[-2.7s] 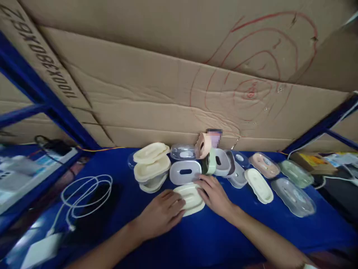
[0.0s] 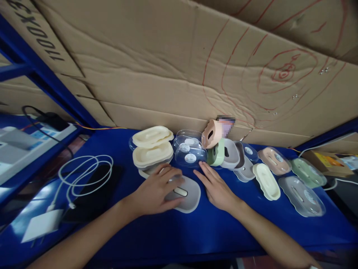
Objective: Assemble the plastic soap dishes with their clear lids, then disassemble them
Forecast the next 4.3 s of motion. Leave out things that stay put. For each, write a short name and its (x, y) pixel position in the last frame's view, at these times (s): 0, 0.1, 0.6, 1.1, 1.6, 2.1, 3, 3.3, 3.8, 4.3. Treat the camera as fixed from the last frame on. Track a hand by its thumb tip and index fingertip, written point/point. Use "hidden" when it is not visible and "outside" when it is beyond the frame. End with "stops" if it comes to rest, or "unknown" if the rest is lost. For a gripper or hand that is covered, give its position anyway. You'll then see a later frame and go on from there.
gray slotted soap dish: (182, 194) (180, 197) (180, 197) (180, 197) (180, 197) (180, 197) (195, 195) (197, 188) (192, 184) (190, 184)
clear lid with sticker: (190, 156) (190, 156) (192, 149) (199, 182) (198, 182) (199, 181) (194, 190) (196, 183) (192, 181) (190, 181)
cream soap dish insert: (151, 135) (151, 135) (151, 135) (151, 135) (131, 134) (182, 136) stops
left hand: (183, 196)/(185, 184) (183, 180)/(188, 166) (191, 158)/(195, 148) (191, 173)/(197, 167) (123, 137)/(128, 134) (183, 145)/(188, 141) (183, 200)/(193, 177) (184, 196)/(194, 179) (182, 193)/(192, 175) (180, 193)/(190, 178)
right hand: (209, 185)/(193, 172) (206, 185)/(192, 174) (202, 186)/(194, 174) (202, 191)/(194, 185) (207, 182)/(199, 175) (207, 182)/(199, 175) (201, 210)/(195, 181) (201, 202)/(194, 182) (196, 200)/(195, 178) (200, 198)/(197, 178)

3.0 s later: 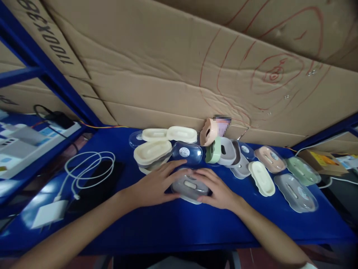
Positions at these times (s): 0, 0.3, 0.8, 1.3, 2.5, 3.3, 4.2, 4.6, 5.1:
gray slotted soap dish: (190, 188) (193, 182) (189, 178) (188, 178) (266, 191) (321, 204) stops
clear lid with sticker: (190, 183) (192, 179) (190, 176) (190, 176) (268, 189) (322, 201) stops
cream soap dish insert: (153, 152) (153, 152) (153, 152) (153, 152) (153, 152) (151, 151) (183, 194) (182, 194) (181, 199)
green slotted soap dish: (213, 151) (213, 151) (213, 151) (213, 151) (213, 151) (213, 151) (217, 151) (217, 162) (191, 186)
left hand: (180, 194)/(189, 172) (181, 191)/(191, 174) (179, 187)/(188, 171) (178, 187)/(187, 173) (179, 192)/(190, 181) (170, 169)/(177, 162) (179, 210)/(183, 202) (175, 208)/(186, 187) (178, 209)/(190, 184)
right hand: (196, 202)/(191, 176) (197, 196)/(190, 177) (193, 195)/(191, 173) (196, 193)/(193, 173) (264, 207)/(281, 195) (303, 192)/(308, 180) (217, 146)/(224, 139) (221, 176)/(224, 161) (197, 203)/(190, 198)

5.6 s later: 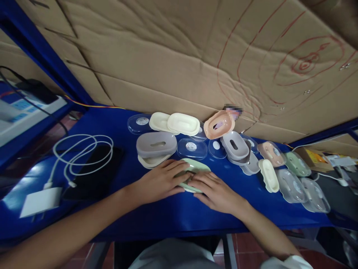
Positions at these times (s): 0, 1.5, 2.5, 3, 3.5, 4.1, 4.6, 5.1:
green slotted soap dish: (193, 173) (192, 175) (187, 172) (189, 173) (188, 175) (190, 179) (264, 169) hidden
clear lid with sticker: (217, 148) (194, 167) (189, 168) (190, 170) (189, 172) (190, 175) (265, 166) hidden
left hand: (185, 189)/(192, 176) (183, 177)/(190, 167) (183, 185)/(190, 157) (183, 192)/(193, 161) (183, 192)/(193, 160) (184, 192)/(194, 164) (184, 195)/(198, 170) (184, 186)/(192, 184)
right hand: (195, 195)/(187, 184) (219, 162)/(215, 165) (193, 183)/(195, 160) (191, 190)/(186, 171) (191, 189)/(185, 171) (193, 195)/(190, 172) (257, 182)/(276, 166) unknown

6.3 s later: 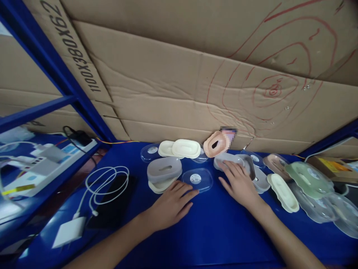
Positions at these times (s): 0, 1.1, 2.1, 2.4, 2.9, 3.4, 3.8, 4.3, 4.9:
cream soap dish insert: (186, 149) (186, 149) (207, 203) (203, 201) hidden hidden hidden hidden hidden
gray slotted soap dish: (228, 163) (221, 171) (215, 184) (214, 191) (206, 196) (220, 204) (209, 200) (208, 194) (205, 191)
clear lid with sticker: (197, 180) (197, 180) (197, 180) (197, 180) (197, 180) (198, 179) (212, 185) (211, 189) (205, 187)
gray slotted soap dish: (164, 170) (174, 169) (162, 169) stops
left hand: (191, 202)/(200, 193) (176, 165)/(180, 157) (201, 213)/(205, 209) (200, 207)/(205, 197) (203, 212)/(204, 201) (195, 198)/(199, 183) (195, 198)/(204, 184) (201, 206)/(208, 198) (199, 204)/(204, 197)
right hand: (223, 178)/(219, 167) (226, 184)/(220, 175) (221, 197)/(217, 188) (218, 205)/(213, 194) (212, 210)/(205, 201) (219, 219)/(219, 210) (214, 214)/(214, 206) (214, 208)/(210, 182) (214, 204)/(209, 181)

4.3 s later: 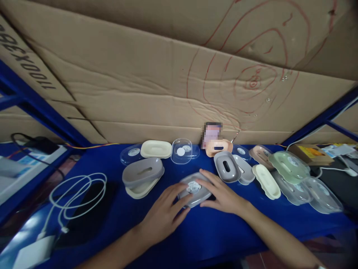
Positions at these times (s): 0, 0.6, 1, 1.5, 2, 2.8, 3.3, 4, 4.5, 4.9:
cream soap dish insert: (156, 149) (156, 149) (156, 149) (156, 149) (156, 149) (157, 149) (157, 148) (204, 206) (195, 204) (190, 201)
gray slotted soap dish: (195, 191) (191, 188) (191, 189) (202, 178) (189, 189) (175, 177) stops
clear lid with sticker: (194, 188) (189, 185) (190, 185) (202, 175) (188, 186) (174, 174) stops
gray slotted soap dish: (227, 167) (227, 167) (227, 167) (227, 167) (227, 167) (214, 169) (209, 173) (209, 165) (205, 180) (204, 192)
left hand: (186, 205)/(192, 196) (185, 203)/(190, 195) (182, 202)/(189, 194) (182, 201)/(188, 190) (183, 200)/(190, 192) (143, 154)/(147, 149) (146, 153)/(147, 151) (189, 215)/(190, 215) (187, 218)/(183, 213) (184, 207)/(188, 193)
right hand: (200, 205)/(195, 180) (201, 200)/(194, 179) (201, 203)/(195, 178) (209, 192)/(209, 170) (200, 204)/(195, 179) (220, 174)/(215, 166) (223, 171)/(218, 165) (216, 178)/(212, 168) (214, 195)/(209, 186) (207, 215)/(207, 206)

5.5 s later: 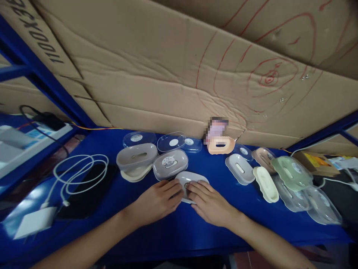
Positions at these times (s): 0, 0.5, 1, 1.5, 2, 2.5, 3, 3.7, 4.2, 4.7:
gray slotted soap dish: (171, 165) (171, 165) (171, 165) (171, 165) (171, 161) (174, 160) (181, 143) (171, 142) stops
clear lid with sticker: (170, 162) (170, 162) (170, 162) (170, 162) (171, 159) (174, 157) (181, 140) (170, 139) stops
gray slotted soap dish: (192, 186) (196, 187) (203, 185) (199, 181) (196, 177) (194, 180) (198, 183) (197, 180) (193, 163) (193, 163)
clear lid with sticker: (171, 142) (176, 140) (202, 149) (198, 176) (197, 175) (195, 176) (197, 179) (196, 175) (194, 160) (194, 160)
gray slotted soap dish: (137, 157) (137, 157) (137, 157) (137, 157) (137, 157) (137, 157) (137, 157) (137, 160) (147, 162) (183, 180)
cream soap dish insert: (136, 174) (136, 174) (136, 174) (136, 174) (136, 174) (136, 174) (136, 174) (136, 174) (146, 181) (155, 187)
left hand: (179, 200)/(184, 196) (183, 144)/(177, 140) (192, 151)/(191, 153) (186, 179)/(188, 185) (173, 174)/(174, 168) (175, 171)/(177, 156) (179, 149)/(181, 137) (172, 165)/(177, 160) (160, 169)/(162, 166) (180, 210)/(191, 191)
right hand: (192, 206)/(185, 196) (197, 203)/(191, 195) (201, 200)/(202, 189) (200, 196)/(201, 173) (203, 193)/(199, 177) (198, 198)/(192, 179) (198, 197)/(191, 181) (199, 190)/(195, 173) (198, 192)/(190, 180) (194, 204)/(189, 190)

